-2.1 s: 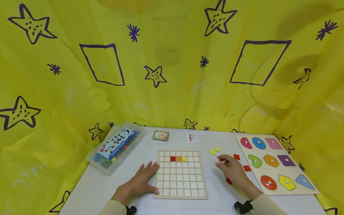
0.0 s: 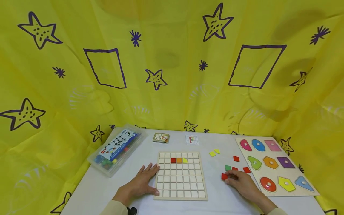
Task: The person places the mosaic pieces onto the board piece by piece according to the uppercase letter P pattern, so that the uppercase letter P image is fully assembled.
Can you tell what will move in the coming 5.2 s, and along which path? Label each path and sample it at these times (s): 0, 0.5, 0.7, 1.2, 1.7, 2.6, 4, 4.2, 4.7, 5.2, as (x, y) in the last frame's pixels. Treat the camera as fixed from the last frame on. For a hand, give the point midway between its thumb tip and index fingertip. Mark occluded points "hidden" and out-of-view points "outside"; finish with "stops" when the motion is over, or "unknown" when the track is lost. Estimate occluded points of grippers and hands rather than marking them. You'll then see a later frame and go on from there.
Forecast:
red square mosaic tile: (224, 177) (219, 169) (216, 167) (208, 161) (198, 158) (183, 156) (173, 166) stops
right hand: (227, 178) (222, 170) (220, 168) (212, 162) (202, 158) (186, 158) (176, 166) (176, 167) (176, 166) (177, 162)

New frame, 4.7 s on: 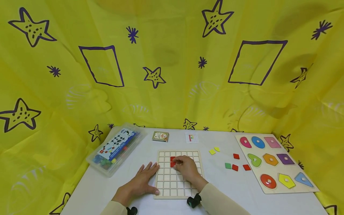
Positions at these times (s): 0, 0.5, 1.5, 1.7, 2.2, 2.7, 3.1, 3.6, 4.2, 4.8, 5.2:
red square mosaic tile: (236, 156) (236, 156) hidden hidden (236, 156) (236, 156) (236, 156) (236, 155) (236, 151) (229, 150) (224, 150)
right hand: (176, 164) (177, 161) (225, 154) (233, 152) (240, 154) (240, 156) (240, 157) (240, 156) (241, 153) (234, 152) (228, 151)

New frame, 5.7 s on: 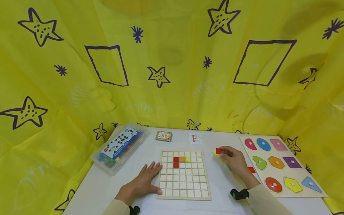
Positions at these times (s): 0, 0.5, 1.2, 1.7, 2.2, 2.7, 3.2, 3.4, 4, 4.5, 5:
red square mosaic tile: (219, 151) (206, 153) (187, 160) (179, 165) (176, 170) stops
right hand: (223, 152) (210, 155) (191, 162) (183, 167) (179, 172) (179, 172) (180, 170) (182, 167) (218, 163) (243, 165) (243, 169)

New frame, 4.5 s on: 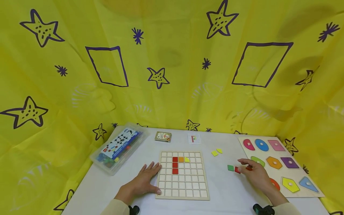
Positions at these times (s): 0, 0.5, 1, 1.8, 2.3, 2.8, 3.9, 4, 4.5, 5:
red square mosaic tile: (237, 170) (237, 170) (237, 169) (235, 162) (229, 159) (220, 158) (195, 164) (193, 164) (179, 172) (176, 176)
right hand: (241, 165) (241, 169) (242, 171) (239, 163) (233, 160) (224, 159) (198, 165) (196, 166) (183, 173) (179, 177)

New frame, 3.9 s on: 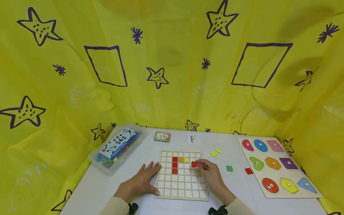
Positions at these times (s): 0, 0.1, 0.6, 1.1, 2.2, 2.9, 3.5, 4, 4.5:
red square mosaic tile: (194, 164) (192, 165) (178, 172) (175, 176) stops
right hand: (197, 165) (195, 166) (182, 173) (178, 178) (180, 173) (216, 163) (247, 162) (252, 170) (250, 169)

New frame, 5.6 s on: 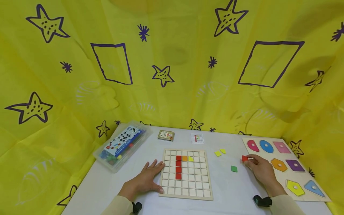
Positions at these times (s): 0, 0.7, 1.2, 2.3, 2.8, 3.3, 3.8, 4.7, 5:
red square mosaic tile: (245, 159) (236, 153) (226, 155) (194, 168) (181, 180) (178, 183) stops
right hand: (250, 160) (242, 156) (232, 156) (198, 169) (184, 182) (182, 185) (182, 184) (215, 155) (227, 157)

